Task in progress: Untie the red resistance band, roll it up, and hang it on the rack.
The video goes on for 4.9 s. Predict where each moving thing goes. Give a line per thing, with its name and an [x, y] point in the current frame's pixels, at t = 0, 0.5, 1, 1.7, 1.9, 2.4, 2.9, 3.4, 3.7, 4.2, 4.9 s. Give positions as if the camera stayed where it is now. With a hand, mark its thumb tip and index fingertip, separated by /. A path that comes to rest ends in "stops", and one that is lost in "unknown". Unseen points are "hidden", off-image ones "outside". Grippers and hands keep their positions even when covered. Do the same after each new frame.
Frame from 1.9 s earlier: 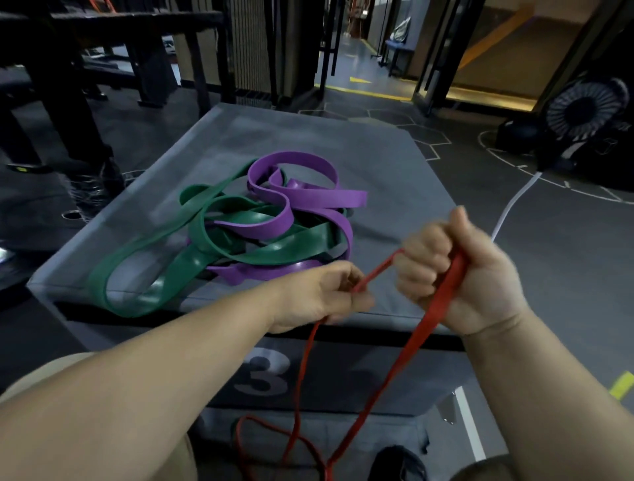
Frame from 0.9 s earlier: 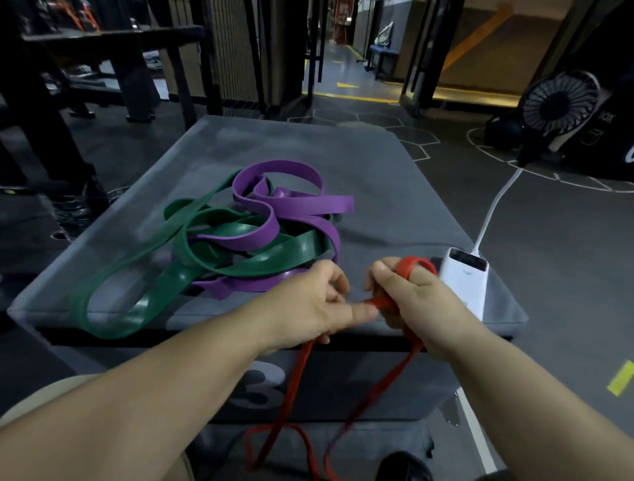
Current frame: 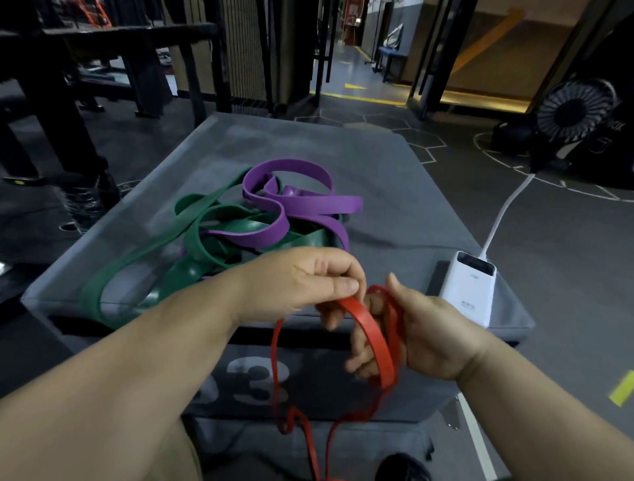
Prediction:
red resistance band: [381, 352] [377, 331] [396, 312] [400, 324] [401, 327] [381, 372] [448, 288] [411, 305] [413, 300] [392, 305] [392, 318]
left hand: [361, 285]/[362, 303] [379, 282]/[387, 268] [389, 280]/[377, 269] [378, 285]/[385, 283] [382, 276]/[386, 289] [376, 257]/[384, 271] [376, 331]/[363, 326] [391, 341]/[406, 333] [377, 339]/[388, 342] [376, 338]/[386, 317] [389, 363]/[386, 341]
right hand: [380, 271]/[337, 322] [368, 294]/[363, 343] [390, 255]/[382, 318] [376, 284]/[371, 328] [381, 280]/[369, 333] [402, 262]/[373, 299] [511, 183]/[476, 165] [423, 237]/[415, 215] [400, 241]/[393, 229] [386, 254]/[385, 262] [392, 255]/[403, 278]

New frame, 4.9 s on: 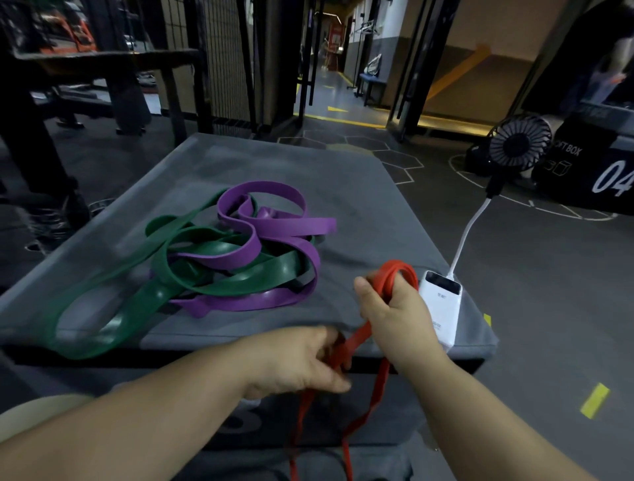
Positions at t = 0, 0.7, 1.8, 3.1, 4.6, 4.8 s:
red resistance band: [357, 339] [336, 335] [357, 327] [407, 304] [386, 295] [358, 329]
left hand: [353, 386]/[351, 363] [325, 311]/[324, 315] [352, 316]/[337, 310] [350, 327]/[355, 325] [337, 279]/[332, 268] [345, 286]/[337, 303]
right hand: [357, 277]/[369, 300] [322, 344]/[326, 360] [334, 328]/[347, 372] [416, 245]/[427, 208] [342, 318]/[354, 301] [329, 360]/[329, 330]

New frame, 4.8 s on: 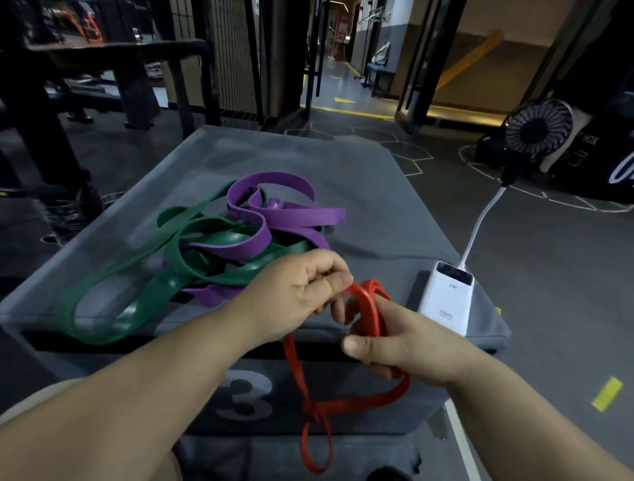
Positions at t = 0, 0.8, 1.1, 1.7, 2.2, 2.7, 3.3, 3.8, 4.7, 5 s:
red resistance band: [371, 317] [392, 326] [375, 327] [347, 340] [415, 307] [434, 291] [418, 298] [382, 303] [403, 325] [385, 302]
left hand: [357, 274]/[349, 291] [368, 288]/[375, 297] [366, 286]/[351, 281] [377, 290]/[369, 307] [347, 317]/[343, 318] [331, 296]/[314, 295] [376, 345]/[379, 341] [360, 335]/[373, 314] [363, 321]/[348, 330] [332, 257]/[325, 262]
right hand: [342, 347]/[341, 319] [361, 298]/[344, 318] [361, 304]/[333, 340] [389, 274]/[365, 272] [468, 197]/[447, 205] [509, 194]/[493, 205] [428, 227]/[445, 220] [367, 253]/[376, 243] [398, 241]/[396, 254] [350, 327]/[368, 316]

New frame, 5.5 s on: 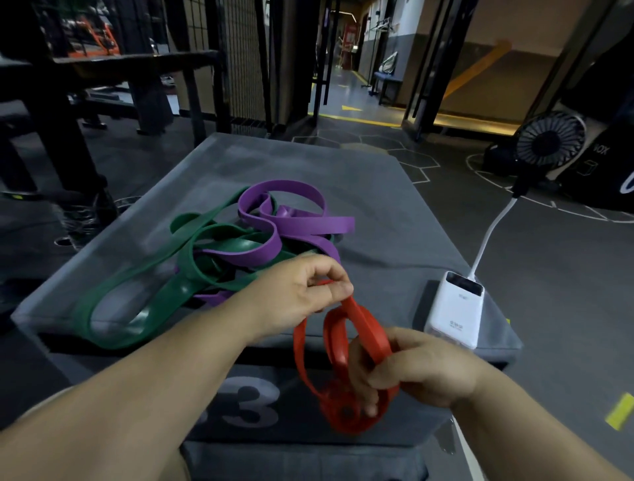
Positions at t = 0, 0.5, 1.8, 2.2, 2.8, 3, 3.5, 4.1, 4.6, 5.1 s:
red resistance band: [371, 337] [344, 354] [355, 374] [363, 378] [367, 373] [366, 350] [416, 277] [427, 274] [441, 286] [452, 280]
left hand: [353, 284]/[351, 291] [352, 306]/[344, 324] [388, 307]/[371, 303] [386, 323]/[387, 313] [377, 287]/[369, 296] [385, 314]/[374, 304] [350, 304]/[348, 305] [312, 286]/[311, 281] [309, 332]/[319, 314] [330, 284]/[303, 293]
right hand: [370, 379]/[370, 384] [401, 338]/[416, 348] [401, 312]/[399, 323] [403, 312]/[407, 323] [413, 286]/[396, 313] [412, 243]/[394, 261] [520, 211]/[487, 232] [521, 231]/[498, 249] [544, 237]/[519, 255] [550, 238]/[525, 255]

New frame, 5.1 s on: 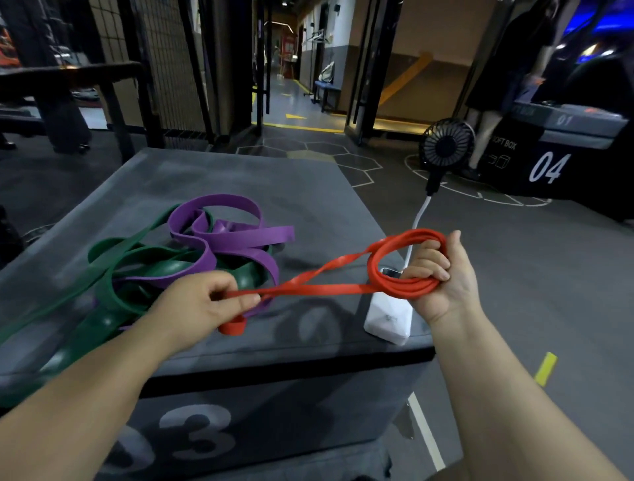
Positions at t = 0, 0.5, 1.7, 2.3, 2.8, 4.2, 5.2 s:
red resistance band: [376, 278] [402, 276] [411, 276] [391, 268] [386, 270] [328, 301] [296, 332]
left hand: [263, 296]/[235, 310] [253, 316]/[249, 300] [249, 339]/[257, 315] [196, 262]/[201, 257] [221, 265]/[220, 273] [250, 279]/[269, 253] [282, 315]/[293, 305]
right hand: [457, 229]/[437, 247] [482, 235]/[463, 250] [493, 237]/[476, 254] [477, 223]/[456, 243] [472, 222]/[451, 243] [346, 249]/[355, 285] [277, 296]/[274, 319]

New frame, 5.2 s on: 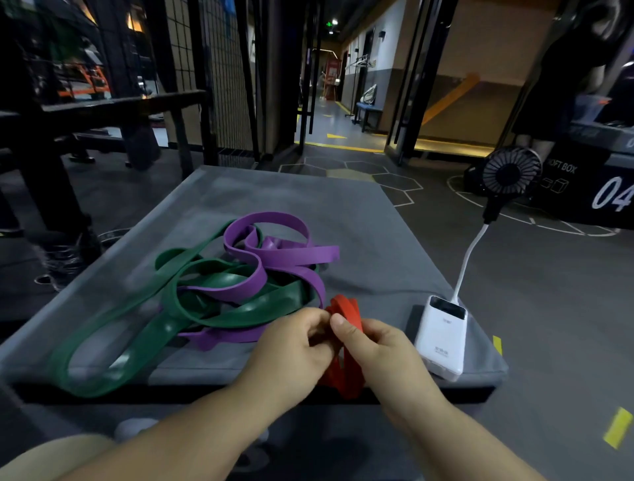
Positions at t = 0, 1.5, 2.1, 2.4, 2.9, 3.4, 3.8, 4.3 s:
red resistance band: [347, 357] [317, 370] [330, 403] [329, 405] [308, 381] outside hidden hidden
left hand: [332, 338]/[344, 329] [317, 344]/[316, 339] [332, 347]/[332, 337] [332, 341]/[330, 342] [314, 305]/[311, 304] outside unknown
right hand: [330, 319]/[326, 341] [341, 336]/[365, 324] [329, 349]/[343, 340] [336, 366]/[332, 347] [331, 330]/[324, 332] outside unknown

